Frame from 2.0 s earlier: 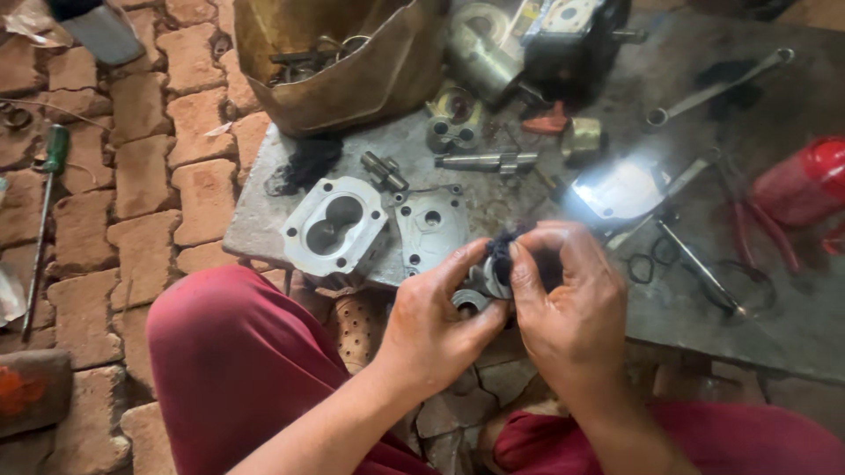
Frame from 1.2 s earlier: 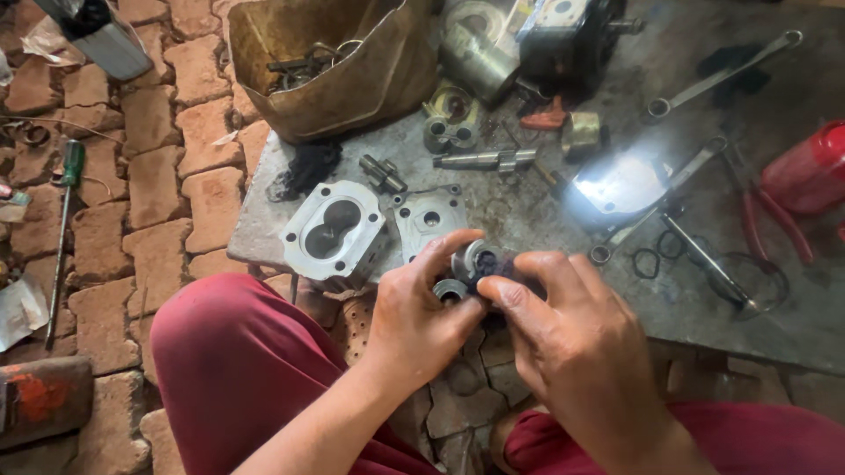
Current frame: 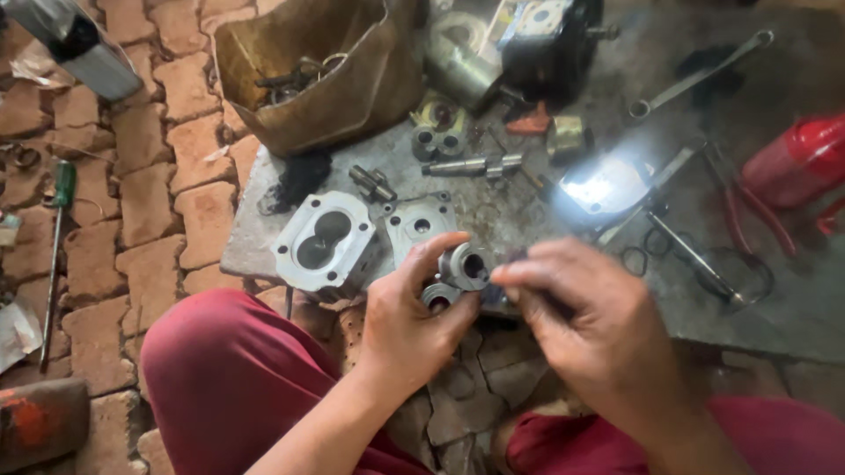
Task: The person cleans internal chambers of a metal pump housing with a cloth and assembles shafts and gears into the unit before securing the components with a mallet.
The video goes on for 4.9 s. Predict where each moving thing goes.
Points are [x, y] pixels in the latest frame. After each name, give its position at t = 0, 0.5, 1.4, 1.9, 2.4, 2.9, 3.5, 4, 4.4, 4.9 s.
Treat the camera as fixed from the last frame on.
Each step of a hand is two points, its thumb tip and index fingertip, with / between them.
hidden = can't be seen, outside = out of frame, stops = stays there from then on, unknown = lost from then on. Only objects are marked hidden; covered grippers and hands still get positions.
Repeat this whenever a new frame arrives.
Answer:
metal pump housing: [325, 243] [325, 243] [325, 243] [325, 243] [325, 243] [325, 243] [325, 243] [325, 243] [345, 218] [301, 233]
dark cleaning cloth: [518, 274] [510, 289] [563, 271] [557, 270] [571, 247] [583, 239] stops
round metal bushing: [467, 265] [449, 253] [472, 285] [473, 299] [475, 286] [477, 287] [459, 290] [590, 255] [590, 241] [597, 246]
round metal bushing: [440, 300] [423, 290] hidden hidden [451, 311] [456, 323] [504, 319] [610, 267] [611, 256] [623, 266]
left hand: [473, 296]/[463, 237] [468, 282]/[447, 223] [480, 323]/[495, 250] [493, 340]/[499, 250] [504, 316]/[494, 239] [487, 323]/[478, 229] [487, 305]/[467, 225] [401, 218]/[335, 127] [370, 248]/[317, 165] [202, 211]/[268, 178]
right hand: [516, 301]/[508, 279] [508, 310]/[504, 292] [526, 282]/[516, 264] [548, 286]/[539, 268] [570, 272]/[564, 237] [471, 315]/[484, 264] [472, 343]/[470, 280] [585, 270]/[594, 220] [580, 264]/[593, 215] [587, 270]/[605, 238]

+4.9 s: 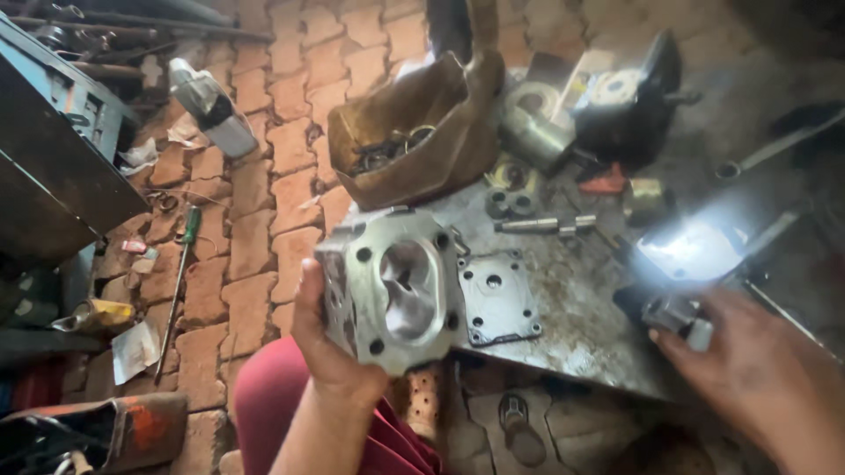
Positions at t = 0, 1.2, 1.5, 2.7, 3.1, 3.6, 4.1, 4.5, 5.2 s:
metal pump housing: [393, 290] [430, 274] [434, 282] [465, 311] [455, 306] [473, 314] [495, 318] [528, 350] [569, 340]
round metal bushing: [669, 313] [664, 312] [665, 308] [671, 323] [589, 238] stops
round metal bushing: [700, 335] [688, 333] [690, 330] [695, 347] [698, 345] [582, 381] [546, 388] [585, 381] [658, 368]
left hand: [308, 265]/[360, 238] [363, 255]/[393, 234] [395, 268]/[390, 223] [369, 280]/[422, 270] [364, 277]/[416, 266] [382, 284]/[455, 249] [421, 308]/[477, 293] [479, 394]/[481, 294] [551, 409]/[545, 294]
right hand: [659, 337]/[678, 304] [651, 334]/[672, 297] [654, 330]/[672, 293] [655, 345]/[683, 309] [656, 344]/[678, 302] [521, 394]/[530, 316] [475, 393]/[521, 314] [535, 430]/[548, 317] [613, 422]/[617, 310]

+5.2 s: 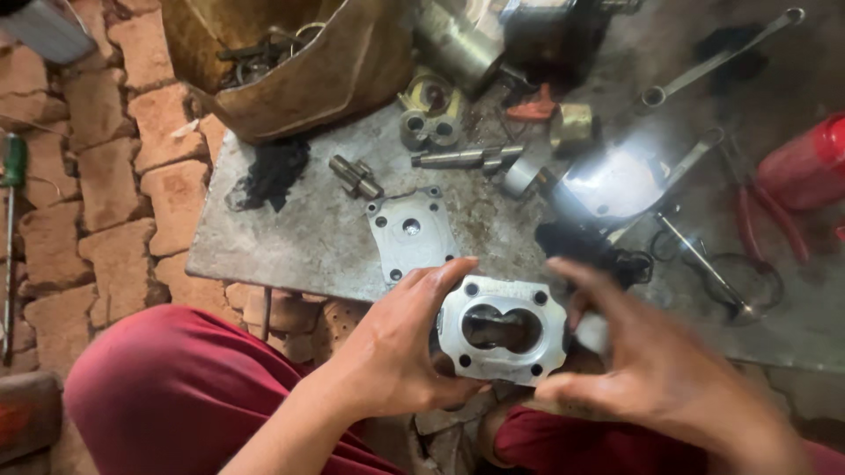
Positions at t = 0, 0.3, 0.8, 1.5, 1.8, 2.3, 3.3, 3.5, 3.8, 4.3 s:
metal pump housing: [500, 330] [513, 326] [503, 331] [472, 336] [482, 331] [495, 333] [513, 329] [514, 329] [513, 325] [530, 334]
round metal bushing: [591, 332] [633, 297] [590, 321] [519, 338] [511, 336] [508, 329] [506, 331] [506, 329] [504, 327] [500, 328]
left hand: [478, 390]/[472, 258] [490, 385]/[481, 253] [495, 393]/[496, 254] [516, 377]/[498, 296] [509, 362]/[494, 287] [477, 326]/[471, 285] [485, 360]/[490, 307] [485, 360]/[489, 307] [495, 358]/[489, 301] [505, 359]/[504, 295]
right hand: [542, 393]/[551, 267] [614, 334]/[627, 262] [624, 334]/[595, 279] [495, 360]/[521, 302] [494, 352]/[518, 303] [517, 364]/[515, 296] [517, 365]/[507, 297] [515, 364]/[508, 298] [518, 363]/[510, 294] [514, 207]/[499, 166]

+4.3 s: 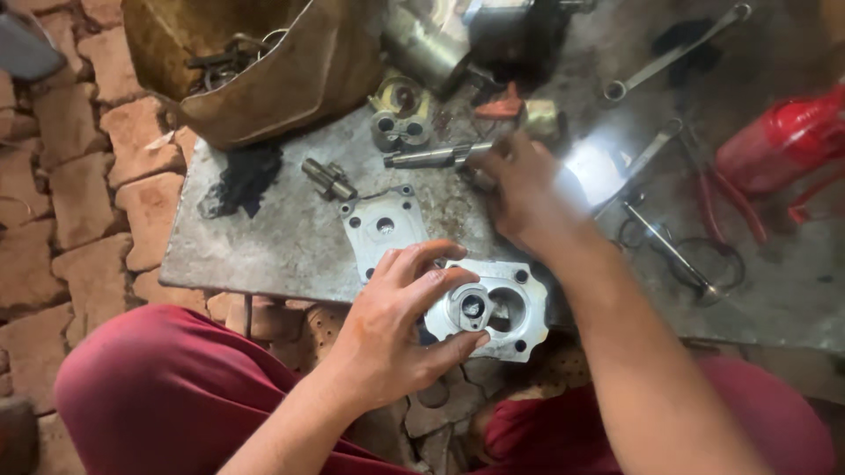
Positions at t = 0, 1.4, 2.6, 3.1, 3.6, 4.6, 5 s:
metal pump housing: [499, 311] [487, 305] [477, 301] [484, 302] [485, 302] [484, 303] [484, 294]
round metal bushing: [483, 164] [520, 305] [507, 311] [503, 318] [507, 319] [507, 312] [503, 306]
right hand: [488, 194]/[471, 154] [525, 341]/[531, 309] [507, 345]/[519, 301] [500, 351]/[523, 306] [500, 354]/[526, 303] [510, 349]/[527, 309] [514, 349]/[522, 304]

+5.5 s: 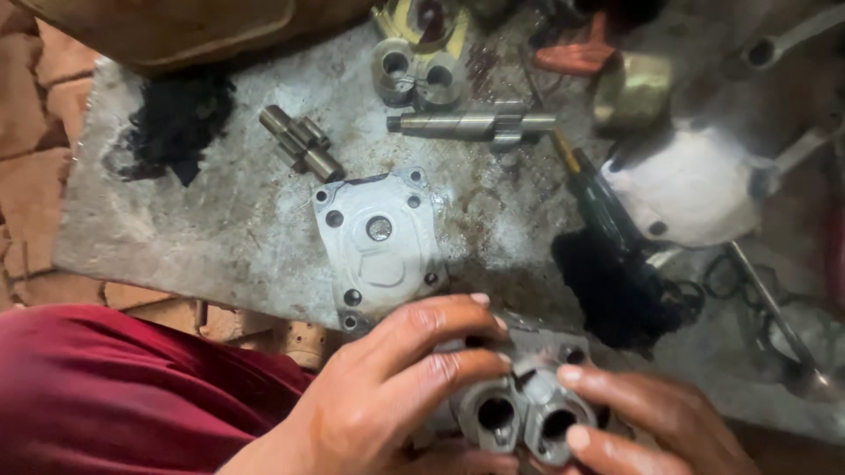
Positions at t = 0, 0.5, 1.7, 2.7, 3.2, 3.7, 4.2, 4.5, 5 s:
metal pump housing: [518, 383] [530, 377] [522, 386] [535, 422] outside [516, 448] outside outside outside
round metal bushing: [558, 427] hidden [560, 400] [574, 423] outside [613, 464] outside outside outside
round metal bushing: [492, 414] hidden [503, 397] [512, 407] outside outside outside outside outside
wooden-handled hammer: [438, 456] [438, 456] [438, 456] [438, 456] [438, 456] [438, 456] [438, 456] [438, 456] [465, 429]
left hand: [494, 444]/[497, 356] [446, 387]/[487, 345] [505, 444]/[515, 355] outside/[496, 315] outside/[514, 421] outside/[393, 336] outside/[402, 454] outside outside
right hand: [571, 457]/[581, 422] [626, 461]/[618, 417] [544, 440]/[573, 362] [617, 392]/[620, 342] [677, 451]/[600, 385] [679, 439]/[582, 391] outside/[667, 433] [519, 370]/[505, 377] [480, 383]/[466, 371]

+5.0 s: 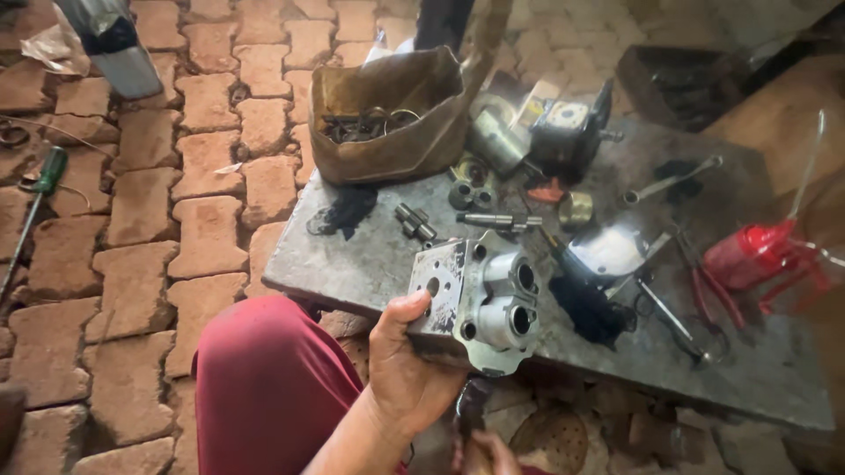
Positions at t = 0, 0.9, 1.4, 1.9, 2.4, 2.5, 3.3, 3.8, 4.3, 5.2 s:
metal pump housing: [465, 301] [463, 310] [462, 328] [466, 321] [440, 301] [442, 299] [446, 299] [433, 297] [443, 287] [444, 291]
round metal bushing: [512, 276] [516, 289] [502, 301] [510, 302] [483, 276] [488, 275] [494, 282] [478, 277] [480, 266] [488, 276]
round metal bushing: [507, 321] [503, 335] [502, 351] [503, 348] [477, 322] [482, 324] [486, 327] [469, 321] [471, 314] [470, 323]
wooden-handled hammer: [471, 409] [673, 386] [657, 323] [667, 364] [696, 371] [632, 360] [595, 403] [614, 317] [625, 311] [504, 380]
left hand: [418, 292]/[471, 270] [415, 289]/[461, 265] [423, 302]/[467, 267] [422, 294]/[464, 260] [389, 281]/[431, 237] [390, 284]/[434, 237] [390, 285]/[435, 236] [388, 279]/[428, 231] [386, 273]/[427, 226] [390, 276]/[432, 232]
right hand: [464, 425]/[451, 419] [794, 355]/[789, 307] [810, 309]/[809, 259] [834, 337]/[830, 284] [661, 382]/[663, 335] [631, 381]/[633, 337] [634, 379]/[624, 337] [638, 354]/[610, 329] [646, 395]/[614, 336] [562, 412]/[573, 359]

